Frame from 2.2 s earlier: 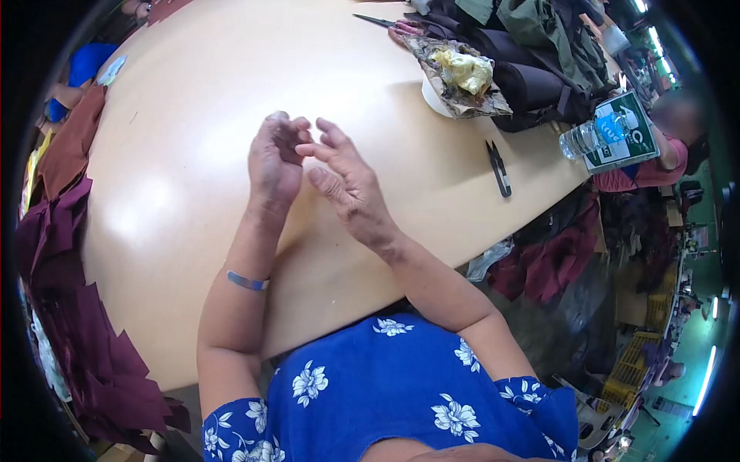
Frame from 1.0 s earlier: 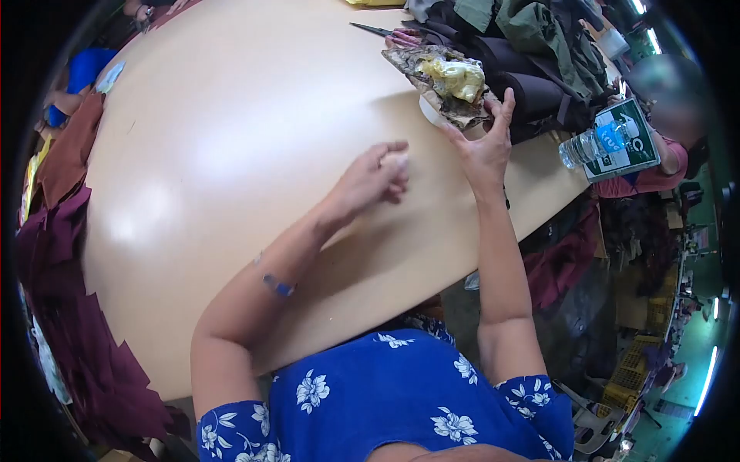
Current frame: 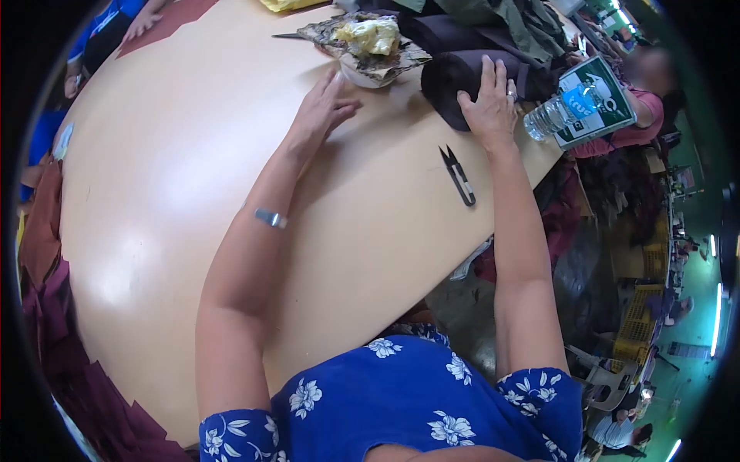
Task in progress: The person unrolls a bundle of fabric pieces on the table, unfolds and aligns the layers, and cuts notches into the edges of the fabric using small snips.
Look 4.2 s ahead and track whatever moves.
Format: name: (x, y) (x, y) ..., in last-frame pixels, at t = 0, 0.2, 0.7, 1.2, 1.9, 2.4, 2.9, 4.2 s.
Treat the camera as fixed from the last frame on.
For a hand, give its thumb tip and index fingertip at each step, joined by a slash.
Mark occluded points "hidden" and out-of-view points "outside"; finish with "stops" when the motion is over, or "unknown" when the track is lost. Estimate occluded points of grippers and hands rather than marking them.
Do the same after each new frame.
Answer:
dark brown bundle of fabric pieces: (476, 81) (477, 82) (475, 89) (503, 106) (460, 122) (463, 133) (398, 329) (208, 355)
black thread snips: (458, 177) (458, 177) (458, 177) (458, 177) hidden hidden hidden (442, 168)
long dark fabric tie strip: (523, 79) (523, 81) (527, 83) (509, 82) (473, 82) (485, 87) (377, 188) (228, 275)
knotted dark fabric strip: hidden hidden hidden hidden (485, 103) (505, 123) (432, 257) (182, 261)
left hand: (344, 80)/(340, 73) (330, 122)/(328, 106) (332, 148)/(337, 136) (336, 152)/(342, 145) (366, 161)/(362, 111) (402, 157)/(430, 97) (254, 416)/(240, 364) (184, 268)/(185, 260)
right hand: (465, 93)/(486, 60) (464, 92)/(485, 60) (479, 96)/(492, 63) (520, 104)/(517, 74) (421, 149)/(416, 114) (515, 117)/(496, 106) (458, 262)/(493, 179) (446, 186)/(452, 178)

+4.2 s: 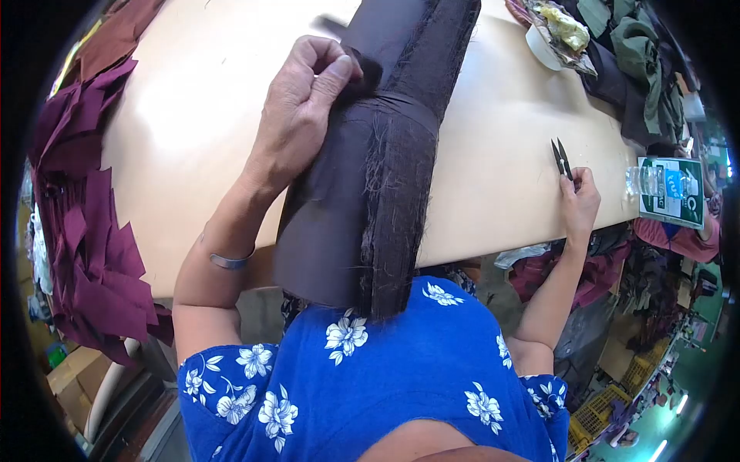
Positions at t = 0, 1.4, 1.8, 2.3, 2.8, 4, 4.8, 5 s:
dark brown bundle of fabric pieces: (376, 144) (442, 129) (438, 129) (425, 123) (432, 121) (442, 133) stops
black thread snips: (563, 163) (520, 94) (591, 110) (608, 125) (585, 104) stops
long dark fabric tie strip: (399, 106) (453, 81) (444, 83) (426, 82) (435, 84) (443, 84) stops
knotted dark fabric strip: (356, 64) (417, 79) (401, 79) (377, 76) (381, 78) (387, 79) stops
left hand: (357, 69)/(356, 67) (416, 74)/(420, 68) (398, 75)/(404, 69) (371, 69)/(382, 63) (383, 69)/(389, 64) (385, 70)/(393, 66) (392, 70)/(395, 64) (398, 72)/(399, 65)
right hand: (564, 177)/(571, 174) (489, 103)/(483, 91) (566, 110)/(568, 107) (589, 127)/(596, 120) (570, 98)/(589, 95) (581, 190)/(604, 194) (601, 255)/(609, 252) (609, 226)/(627, 225)

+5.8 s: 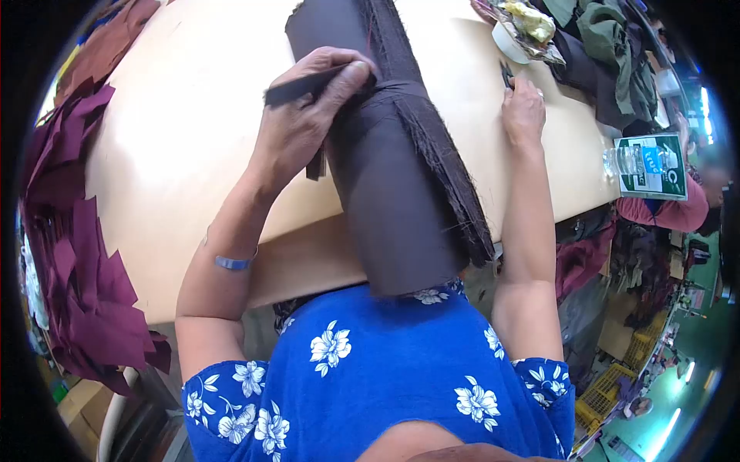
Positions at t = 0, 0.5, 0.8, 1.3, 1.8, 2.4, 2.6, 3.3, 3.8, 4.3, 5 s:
dark brown bundle of fabric pieces: (387, 139) (388, 136) (386, 137) (386, 138) (385, 142) (389, 140) (389, 140) (384, 147) (398, 141) (393, 135) (383, 123)
black thread snips: (508, 76) (498, 72) (465, 79) (407, 101) (400, 99) (399, 97) (453, 83) (520, 141) stops
long dark fabric tie strip: (400, 88) (396, 87) (393, 87) (386, 89) (382, 92) (376, 95) (376, 95) (376, 95) (376, 95) (394, 94) (424, 138)
knotted dark fabric strip: (324, 81) (321, 107) (313, 95) (319, 96) (319, 98) (302, 102) (305, 97) (275, 155) (263, 98) stops
left hand: (365, 71)/(368, 66) (370, 75)/(360, 75) (362, 67)/(357, 75) (366, 60)/(364, 72) (369, 62)/(370, 69) (346, 60)/(352, 70) (345, 50)/(361, 73) (277, 159)/(267, 167) (301, 113)/(310, 91) (349, 129)/(332, 129) (381, 161)/(367, 146)
right hand: (508, 94)/(514, 77) (500, 84)/(492, 78) (460, 104)/(440, 77) (415, 121)/(422, 88) (410, 117)/(418, 95) (415, 118)/(419, 104) (454, 103)/(463, 75) (384, 170)/(410, 78) (453, 143)/(445, 89) (442, 138)/(441, 90) (457, 131)/(457, 96)

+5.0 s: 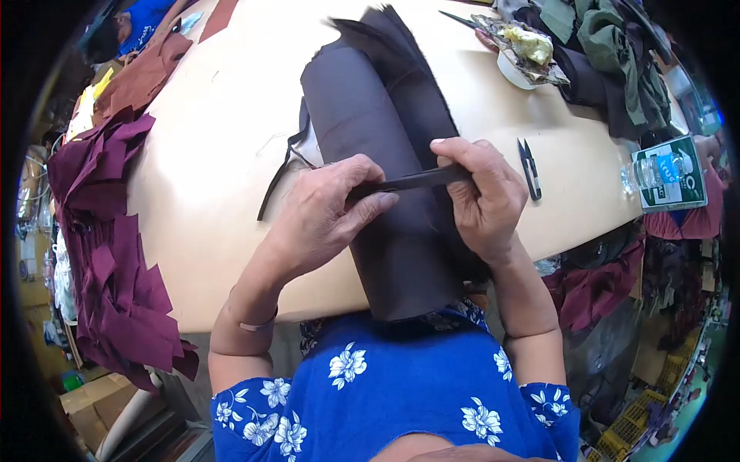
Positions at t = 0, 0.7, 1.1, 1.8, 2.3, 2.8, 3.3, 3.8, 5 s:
dark brown bundle of fabric pieces: (387, 167) (381, 195) (380, 204) (374, 191) (382, 170) (327, 193) (296, 199) (286, 202) (295, 207)
long dark fabric tie strip: (419, 179) (566, 189) (543, 210) hidden hidden hidden hidden hidden (464, 261)
left hand: (387, 200)/(375, 188) (357, 214)/(353, 194) (322, 201)/(329, 178) (303, 175)/(276, 123) (226, 105)/(257, 105) (228, 134)/(228, 108) (160, 208)/(164, 198) (171, 181)/(150, 158) (170, 200)/(165, 192)
right hand: (450, 169)/(441, 140) (596, 135)/(557, 121) (545, 201)/(525, 154) (426, 183)/(445, 110) (277, 185)/(261, 103) (337, 169)/(331, 119) (417, 157)/(439, 111) (419, 136)/(435, 102) (406, 120)/(405, 119)

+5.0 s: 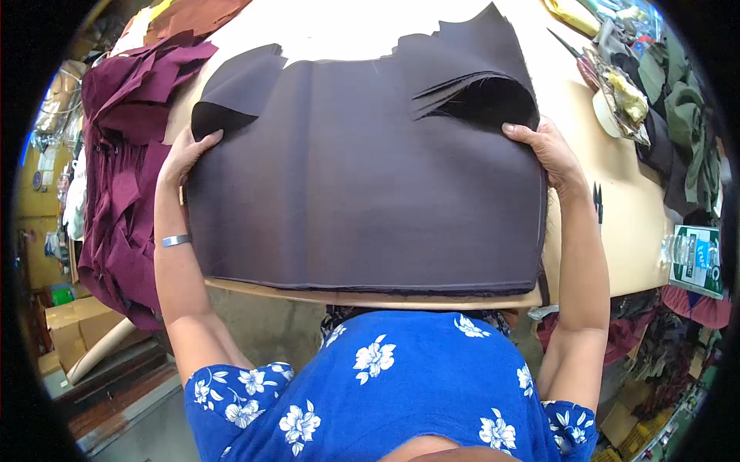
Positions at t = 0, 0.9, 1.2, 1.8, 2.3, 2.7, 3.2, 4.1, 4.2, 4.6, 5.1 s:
dark brown bundle of fabric pieces: (364, 176) (417, 164) (418, 160) (411, 158) (423, 165) (412, 156) (429, 159) (490, 183) (492, 183) (497, 197) (523, 183)
left hand: (221, 132)/(217, 123) (304, 23)/outside (312, 17)/outside (279, 51)/(248, 41) (293, 55)/(257, 48) (295, 58)/(262, 54) (297, 60)/(266, 57) outside (484, 43)/(484, 26) (504, 149)/(521, 119) (510, 154)/(519, 126)
right hand: (504, 125)/(500, 122) (526, 197)/(516, 184) (525, 193)/(515, 179) (527, 183)/(510, 170) (556, 217)/(543, 194) (563, 221)/(555, 198) (569, 206)/(545, 190) (500, 287)/(475, 266) (498, 287)/(474, 264) (568, 269)/(544, 255) (597, 269)/(593, 242)

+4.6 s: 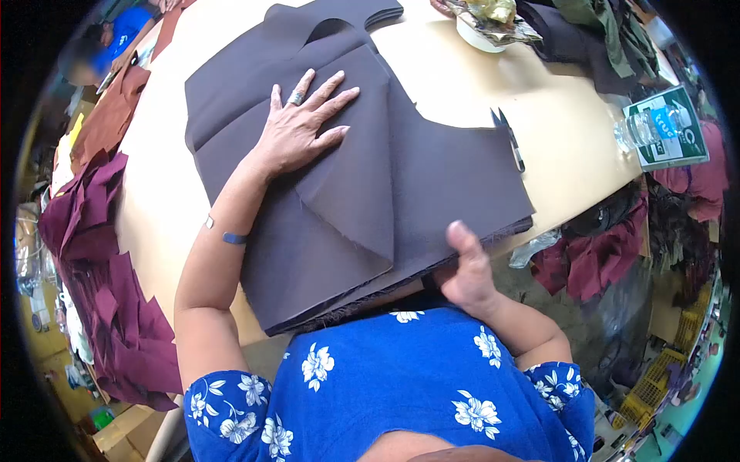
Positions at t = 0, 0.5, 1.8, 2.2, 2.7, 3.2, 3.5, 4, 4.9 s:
dark brown bundle of fabric pieces: (341, 185) (363, 156) (349, 150) (343, 155) (340, 166) (345, 159) (341, 161) (334, 156) (336, 152)
black thread snips: (510, 141) hidden (516, 134) (552, 114) stops
left hand: (345, 131)/(352, 92) (346, 134)/(349, 100) (358, 112)/(366, 92) (374, 95)/(384, 78) (363, 75)/(389, 62) (373, 65)/(381, 62) (375, 65)/(384, 62) (338, 38)/(361, 22) (350, 30)/(362, 24)
right hand: (451, 221)/(420, 217) (501, 202)/(493, 172) (532, 152)/(533, 132) (558, 124)/(564, 107) (444, 156)/(443, 134) (446, 149)/(444, 130) (436, 119)/(434, 95) (416, 159)/(410, 124) (421, 165)/(407, 134)

